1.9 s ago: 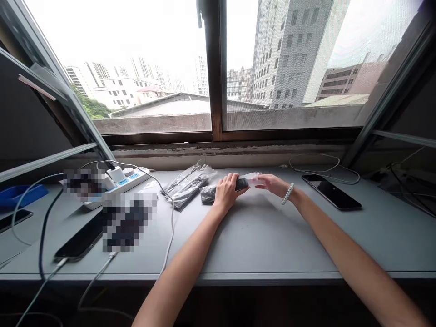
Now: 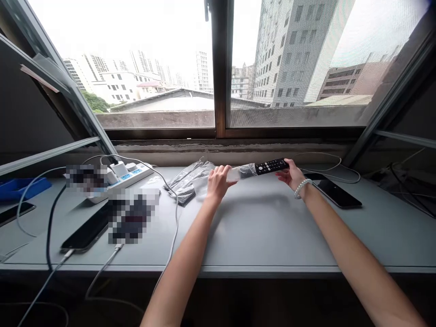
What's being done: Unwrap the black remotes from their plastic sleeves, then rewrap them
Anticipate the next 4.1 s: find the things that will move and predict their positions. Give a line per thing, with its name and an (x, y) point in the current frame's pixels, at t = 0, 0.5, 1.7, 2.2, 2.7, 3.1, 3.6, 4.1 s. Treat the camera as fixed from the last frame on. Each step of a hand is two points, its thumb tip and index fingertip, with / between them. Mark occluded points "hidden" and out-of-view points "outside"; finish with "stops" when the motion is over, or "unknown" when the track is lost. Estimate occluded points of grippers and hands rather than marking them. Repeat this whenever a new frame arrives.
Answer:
black remote control: (263, 168) (243, 177) (239, 177) stops
black remote control: (191, 193) (191, 193) (191, 193) (191, 193) (195, 190) (205, 184) (232, 187) (232, 185)
clear plastic sleeve: (228, 176) (229, 183) (275, 163) (284, 180) (286, 185) stops
clear plastic sleeve: (198, 185) (198, 185) (198, 185) (198, 185) (199, 186) (211, 177) (241, 183) (242, 183)
left hand: (234, 179)/(231, 171) (243, 182)/(234, 170) (241, 183)/(240, 175) (245, 186)/(241, 176) (206, 182)/(201, 172) (215, 173)/(207, 167) (249, 192)/(242, 175) (246, 188)/(242, 176)
right hand: (283, 160)/(281, 166) (265, 172)/(265, 176) (288, 169)/(282, 165) (271, 179)/(276, 174) (274, 180)/(278, 177) (274, 178)/(276, 175) (268, 167)/(263, 173) (264, 171)/(259, 175)

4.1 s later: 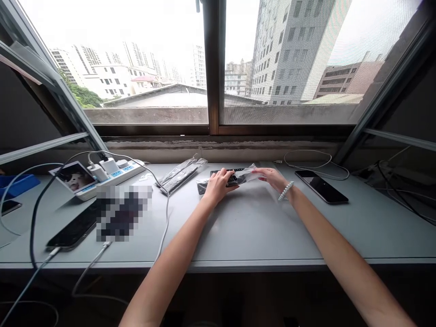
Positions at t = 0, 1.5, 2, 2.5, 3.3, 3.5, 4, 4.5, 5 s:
black remote control: (221, 183) (246, 166) (251, 173) (234, 185) stops
clear plastic sleeve: (230, 180) (224, 172) (209, 159) (224, 166) (230, 183) (231, 183) (267, 148) (285, 168) (284, 176)
left hand: (237, 185)/(234, 173) (223, 175)/(226, 165) (207, 168)/(210, 170) (221, 176)/(217, 174) (236, 187)/(230, 181) (235, 186)/(229, 181) (230, 180)/(225, 170) (245, 191)/(244, 181) (208, 172)/(204, 161)
right hand: (255, 168)/(250, 173) (268, 159)/(267, 164) (271, 165)/(269, 165) (245, 181)/(249, 179) (238, 187)/(240, 180) (240, 186)/(238, 182) (282, 161)/(278, 152) (292, 172)/(286, 165) (280, 171)/(283, 170)

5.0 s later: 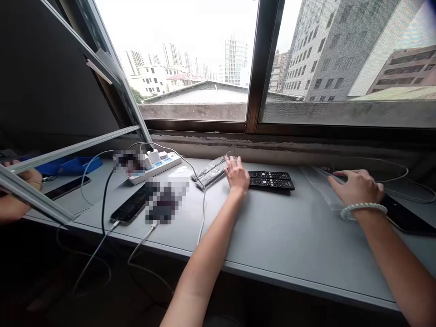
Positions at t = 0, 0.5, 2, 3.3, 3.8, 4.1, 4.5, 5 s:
black remote control: (215, 176) (217, 179) (264, 187) (266, 180) (283, 172) (287, 178) (292, 185) (272, 193)
clear plastic sleeve: (219, 174) (223, 175) (272, 186) (276, 180) (269, 174) (266, 174) (265, 167) (265, 177)
left hand: (243, 169)/(239, 158) (229, 175)/(225, 168) (277, 191)/(282, 175) (279, 186)/(289, 171) (266, 180)/(275, 165) (260, 175)/(263, 163) (255, 166)/(256, 165) (258, 173)/(261, 168)
right hand: (331, 178)/(334, 176) (322, 176)/(319, 175) (292, 183)/(289, 182) (295, 180)/(288, 181) (310, 170)/(306, 171) unknown

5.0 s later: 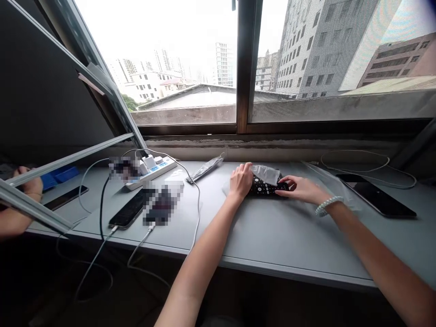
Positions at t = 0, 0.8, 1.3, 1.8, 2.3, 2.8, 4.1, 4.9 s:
black remote control: (204, 171) (204, 171) (204, 171) (204, 171) (204, 171) (204, 171) (206, 181) (263, 171)
clear plastic sleeve: (254, 175) (267, 173) (274, 170) (337, 169) (348, 162) (307, 174) (314, 182) (314, 182)
clear plastic sleeve: (207, 168) (207, 168) (207, 168) (207, 168) (207, 168) (207, 168) (209, 175) (274, 168)
left hand: (249, 171)/(252, 166) (262, 173)/(259, 178) (271, 177)/(271, 165) (277, 192)/(266, 173) (269, 181)/(264, 169) (259, 173)/(255, 166) (214, 177)/(203, 170) (242, 178)/(247, 170)
right hand: (276, 190)/(280, 185) (286, 169)/(290, 161) (289, 168)/(286, 160) (323, 167)/(330, 160) (356, 169)/(353, 163) (306, 178)/(306, 170) (301, 170)/(296, 167) (302, 158)/(296, 155)

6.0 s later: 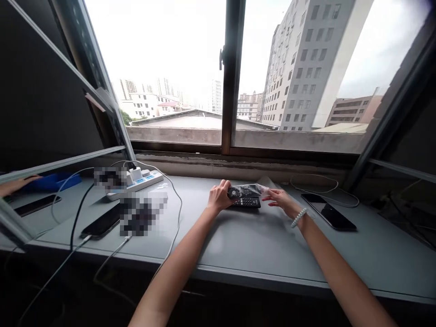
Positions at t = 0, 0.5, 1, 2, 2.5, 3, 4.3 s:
black remote control: (239, 193) (235, 189) (275, 188) (240, 212) (234, 216) (238, 212) (242, 210)
clear plastic sleeve: (247, 192) (240, 190) (231, 184) (241, 178) (246, 192) (239, 193) (283, 195)
left hand: (237, 198)/(230, 190) (234, 195)/(226, 186) (221, 179)/(217, 184) (229, 185)/(225, 183) (238, 193)/(234, 197) (234, 193)/(236, 192) (253, 220)/(246, 191)
right hand: (263, 190)/(260, 194) (259, 192)/(258, 194) (297, 181)/(293, 182) (250, 220)/(246, 209) (240, 222)/(236, 214) (243, 208)/(243, 200) (279, 195)/(282, 190)

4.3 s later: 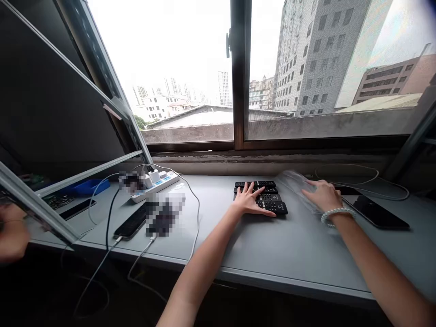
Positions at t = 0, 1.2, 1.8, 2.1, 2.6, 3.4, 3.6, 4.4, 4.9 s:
black remote control: (255, 184) (199, 184) stops
black remote control: (258, 191) (206, 186) stops
black remote control: (260, 199) (213, 188) stops
black remote control: (262, 208) (222, 190) (221, 193) (225, 184) (262, 178) (283, 175) (279, 173) (271, 179) (271, 177)
clear plastic sleeve: (309, 189) (246, 213) (246, 210) (244, 210) (244, 210) (247, 203) (241, 200) (241, 203) (229, 189)
left hand: (275, 218)/(265, 187) (229, 186)/(218, 181) (227, 195)/(223, 187) (231, 186)/(231, 174) (268, 185)/(271, 169) (267, 206)/(267, 201) (258, 191)/(262, 191) (264, 204)/(266, 197) (248, 183)/(254, 179)
right hand: (304, 188)/(306, 183) (260, 214)/(254, 217) (259, 216)/(250, 213) (255, 216)/(248, 201) (290, 172)/(277, 180) (299, 173)/(293, 174) (296, 174)/(291, 173) (276, 188)/(273, 184) (274, 189)/(277, 176)

